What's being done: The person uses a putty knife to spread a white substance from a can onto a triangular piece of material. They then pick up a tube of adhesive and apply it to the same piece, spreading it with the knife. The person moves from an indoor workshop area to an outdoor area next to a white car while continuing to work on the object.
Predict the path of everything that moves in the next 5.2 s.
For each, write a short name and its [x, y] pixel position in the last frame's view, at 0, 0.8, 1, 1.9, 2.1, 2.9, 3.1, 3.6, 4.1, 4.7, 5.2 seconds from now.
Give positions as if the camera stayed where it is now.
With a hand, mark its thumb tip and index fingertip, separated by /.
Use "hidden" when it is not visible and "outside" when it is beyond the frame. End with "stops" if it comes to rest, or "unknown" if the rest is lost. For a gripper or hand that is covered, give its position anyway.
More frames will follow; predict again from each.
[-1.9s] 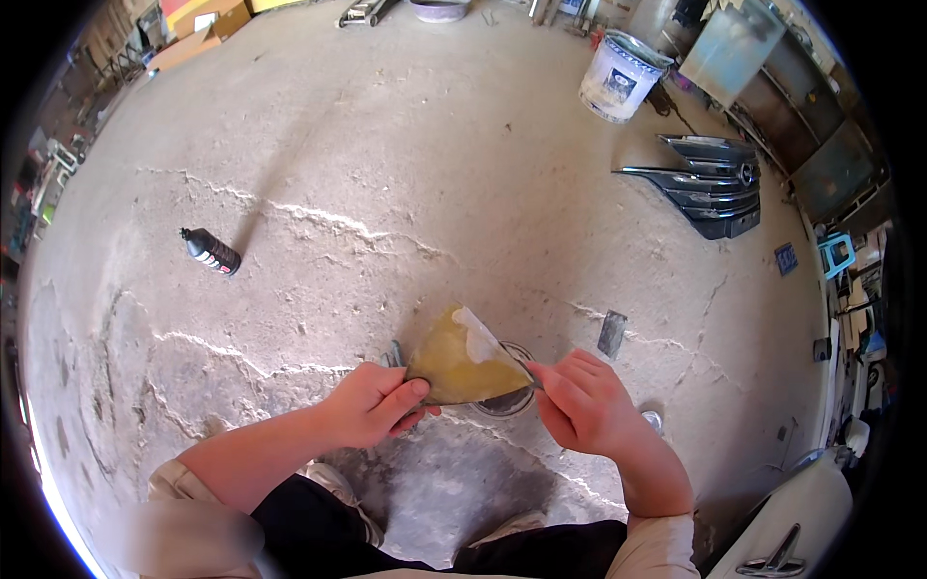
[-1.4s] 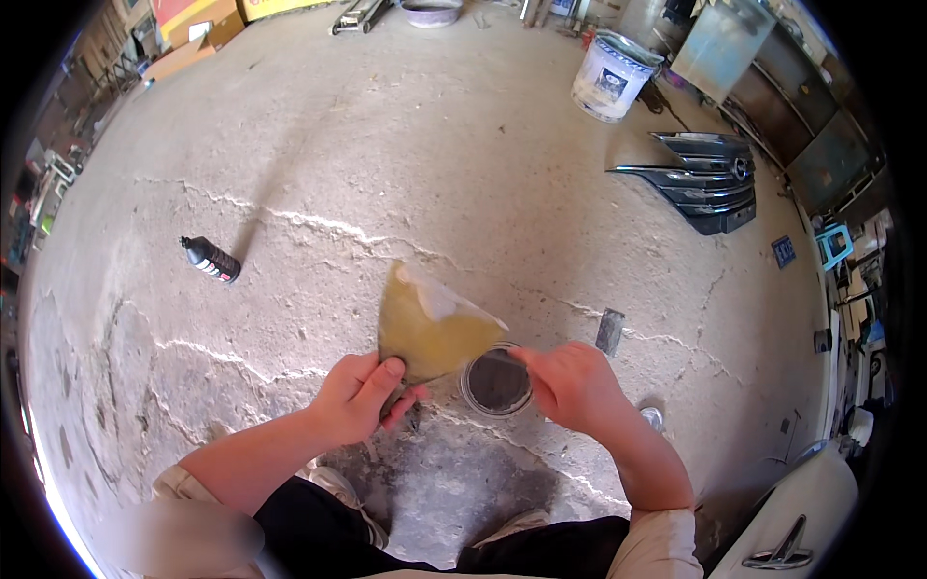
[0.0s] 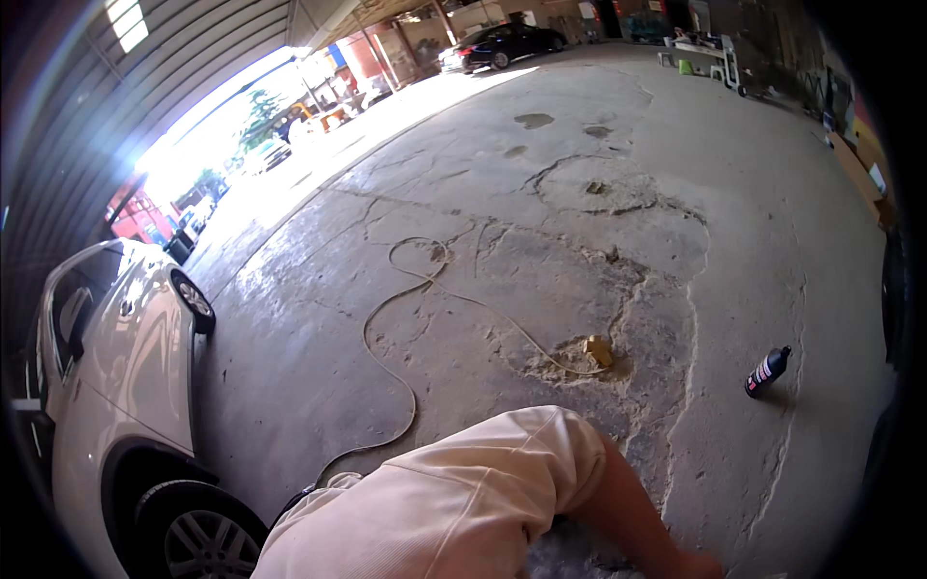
wide yellowish putty knife: hidden [691, 532] [672, 558] outside outside outside outside outside outside outside outside
left hand: outside [668, 544]/[640, 563] [658, 557]/[627, 571] outside outside [636, 578]/outside [636, 577]/outside [633, 578]/outside outside [629, 575]/outside [631, 572]/[605, 575]

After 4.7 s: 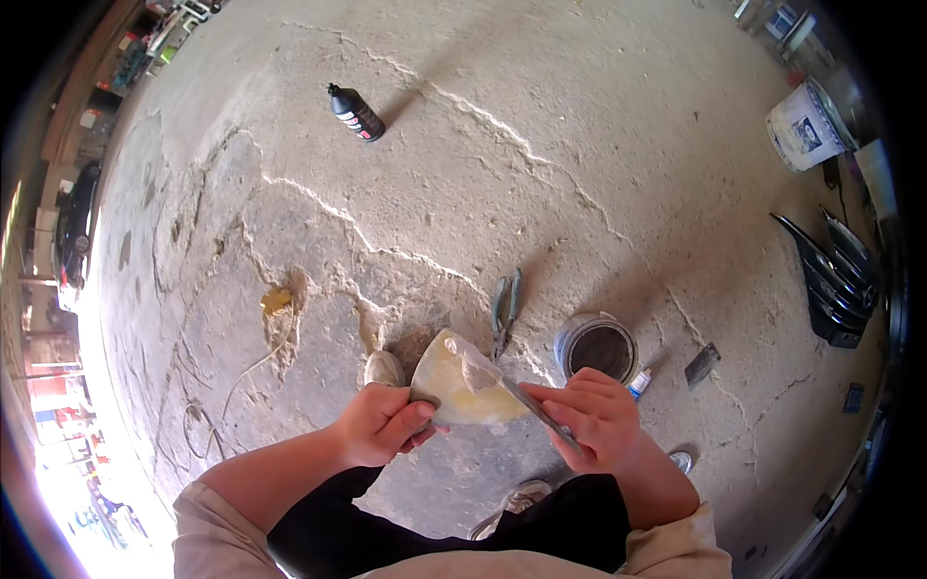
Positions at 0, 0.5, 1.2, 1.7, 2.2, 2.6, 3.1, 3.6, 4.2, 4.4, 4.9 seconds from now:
wide yellowish putty knife: [459, 385] [455, 385] [460, 392] [462, 375] [491, 393] [457, 373] [486, 386] [478, 378] [524, 409] [531, 416] [526, 423]
dark rectangular metal scraper: [537, 411] [521, 395] [523, 409] [538, 352] [587, 386] [548, 398] [577, 419] [551, 403] [624, 414] [608, 438] [599, 442]
left hand: [428, 407]/[442, 429] [424, 404]/[429, 426] [427, 411]/[427, 427] [435, 408]/[442, 430] [459, 412]/[459, 442] [428, 395]/[443, 421] [450, 406]/[450, 431] [439, 393]/[444, 421] [486, 430]/[478, 453] [493, 434]/[482, 458] [487, 439]/[463, 458]
right hand: [552, 419]/[545, 403] [560, 426]/[539, 406] [570, 430]/[545, 416] [569, 386]/[559, 361] [572, 414]/[571, 398] [561, 408]/[547, 387] [569, 428]/[565, 413] [569, 416]/[561, 385] [613, 393]/[597, 434] [579, 418]/[543, 434] [566, 404]/[550, 449]

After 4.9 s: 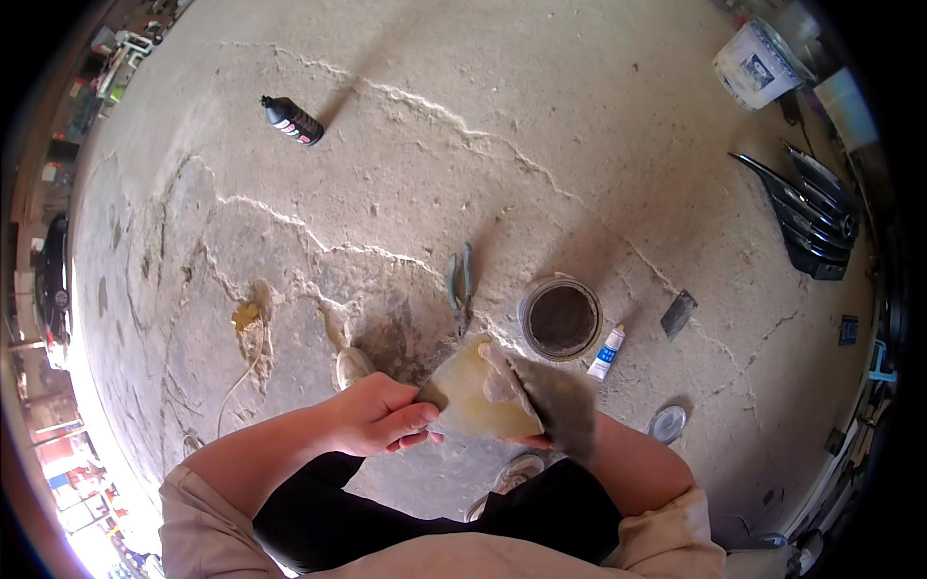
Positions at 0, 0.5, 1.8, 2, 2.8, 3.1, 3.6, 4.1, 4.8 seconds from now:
wide yellowish putty knife: [477, 394] [470, 401] [574, 395] [581, 402] [556, 402] [552, 401] [550, 336] [560, 341] [557, 374]
dark rectangular metal scraper: [558, 405] [531, 421] [665, 420] [656, 436] [622, 456] [608, 445] [661, 341] [652, 390] [681, 363]
left hand: [435, 414]/[420, 438] [434, 420]/[413, 440] [540, 399]/[515, 427] [551, 396]/[522, 421] [509, 390]/[481, 419] [506, 390]/[479, 422] [511, 346]/[492, 383] [519, 349]/[503, 382] [519, 365]/[497, 400]
right hand: [514, 369]/[506, 418] [506, 393]/[500, 426] [654, 415]/[628, 446] [646, 421]/[617, 452] [601, 361]/[549, 343] [600, 395]/[560, 338] [631, 377]/[663, 337] [622, 409]/[639, 382] [658, 396]/[684, 368]

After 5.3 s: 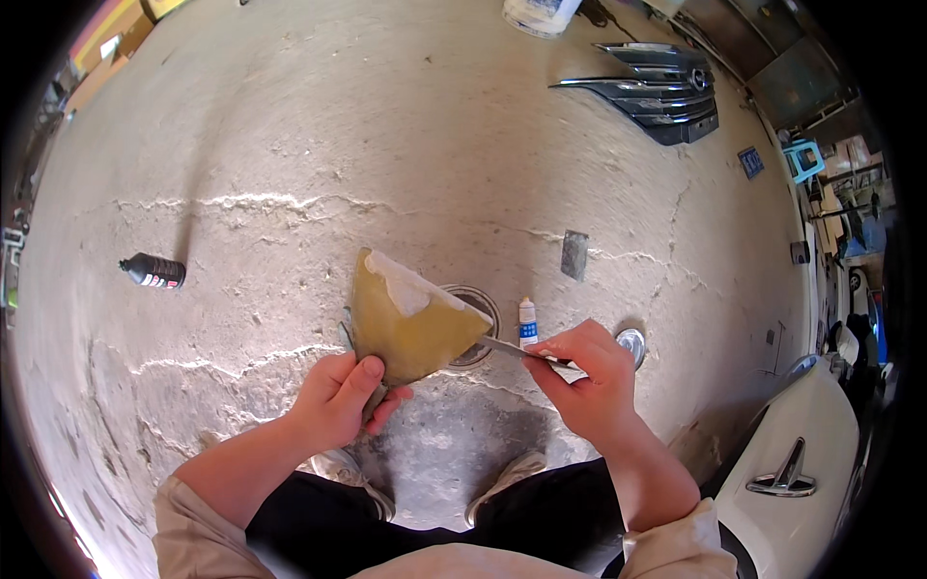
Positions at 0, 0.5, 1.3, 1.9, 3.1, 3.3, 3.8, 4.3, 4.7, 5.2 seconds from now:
wide yellowish putty knife: [406, 321] [413, 326] [496, 451] [456, 406] [442, 350] [427, 341] [456, 361] [434, 363] [437, 356] [406, 318]
dark rectangular metal scraper: [521, 352] [566, 349] [580, 472] [513, 359] [502, 339] [518, 331] [556, 312] [488, 355] [550, 312] [530, 359]
left hand: [373, 357]/[399, 392] [379, 359]/[405, 397] [447, 465]/[444, 480] [415, 426]/[419, 456] [411, 374]/[420, 411] [397, 373]/[416, 402] [419, 390]/[429, 420] [401, 389]/[418, 415] [404, 387]/[420, 414] [377, 358]/[410, 400]
right hand: [536, 364]/[543, 347] [586, 352]/[612, 320] [496, 417]/[466, 383] [537, 331]/[527, 304] [559, 381]/[544, 366] [560, 375]/[543, 354] [564, 353]/[569, 306] [544, 397]/[513, 362] [559, 349]/[549, 319] [549, 372]/[531, 351]

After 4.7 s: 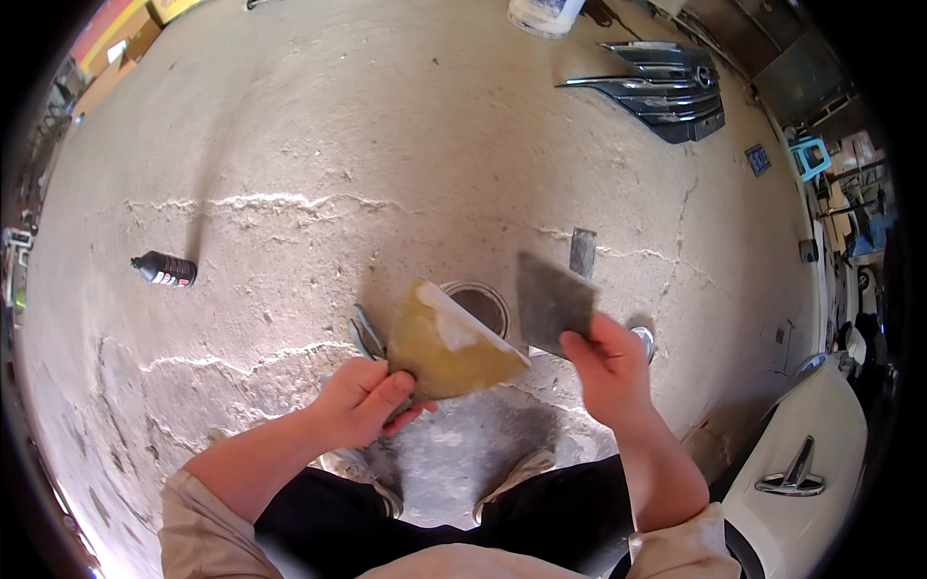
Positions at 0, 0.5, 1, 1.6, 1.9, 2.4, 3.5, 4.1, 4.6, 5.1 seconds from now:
wide yellowish putty knife: [443, 347] [412, 310] [476, 416] [465, 366] [317, 251] [373, 266] [384, 272] [316, 257] [333, 299] [345, 297]
dark rectangular metal scraper: [555, 304] [535, 350] [532, 427] [567, 332] [472, 381] [461, 395] [414, 378] [528, 306] [469, 318] [487, 326]
left hand: [410, 377]/[426, 406] [383, 348]/[417, 391] [426, 425]/[432, 465] [423, 387]/[433, 416] [306, 292]/[360, 314] [385, 356]/[402, 320] [421, 397]/[398, 333] [349, 353]/[354, 316] [319, 369]/[354, 361] [334, 370]/[363, 360]
right hand: [564, 340]/[553, 310] [555, 364]/[536, 342] [527, 419]/[485, 376] [546, 376]/[544, 353] [506, 399]/[488, 383] [496, 405]/[491, 380] [529, 349]/[518, 347] [559, 324]/[554, 308] [487, 324]/[477, 316] [481, 332]/[486, 332]

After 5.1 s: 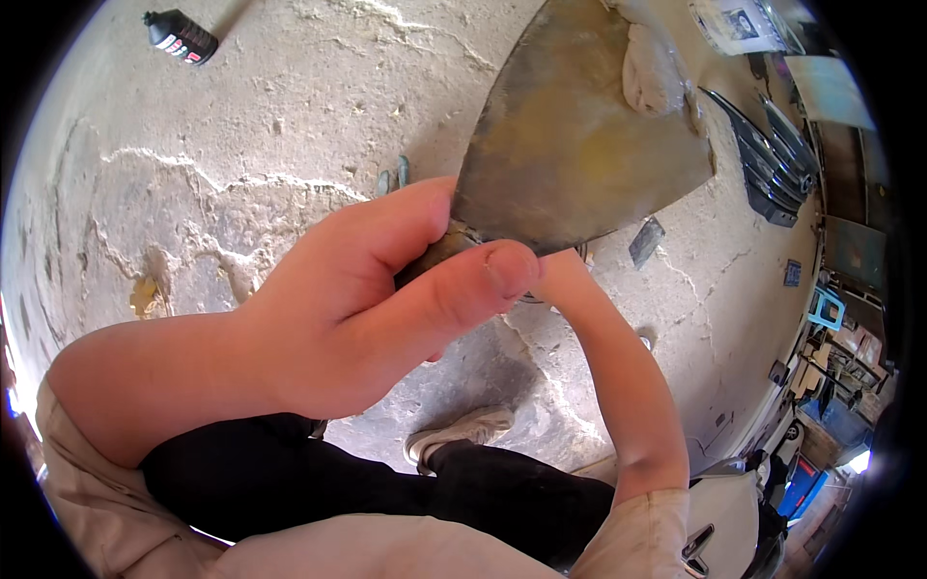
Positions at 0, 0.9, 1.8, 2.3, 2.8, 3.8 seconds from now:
wide yellowish putty knife: [572, 145] [587, 152] [655, 265] [628, 241] [604, 273] [616, 259]
dark rectangular metal scraper: [587, 274] [679, 351] [744, 345] [667, 268] [706, 285] [619, 339]
left hand: [489, 265]/[503, 258] [533, 223]/[527, 245] [588, 317]/[592, 338] [563, 294]/[562, 321] [547, 306]/[538, 335] [557, 294]/[537, 346]
right hand: [528, 262]/[531, 265] [703, 411]/[707, 411] [746, 398]/[764, 382] [671, 312]/[685, 294] [670, 327]/[693, 290] [633, 322]/[626, 290]

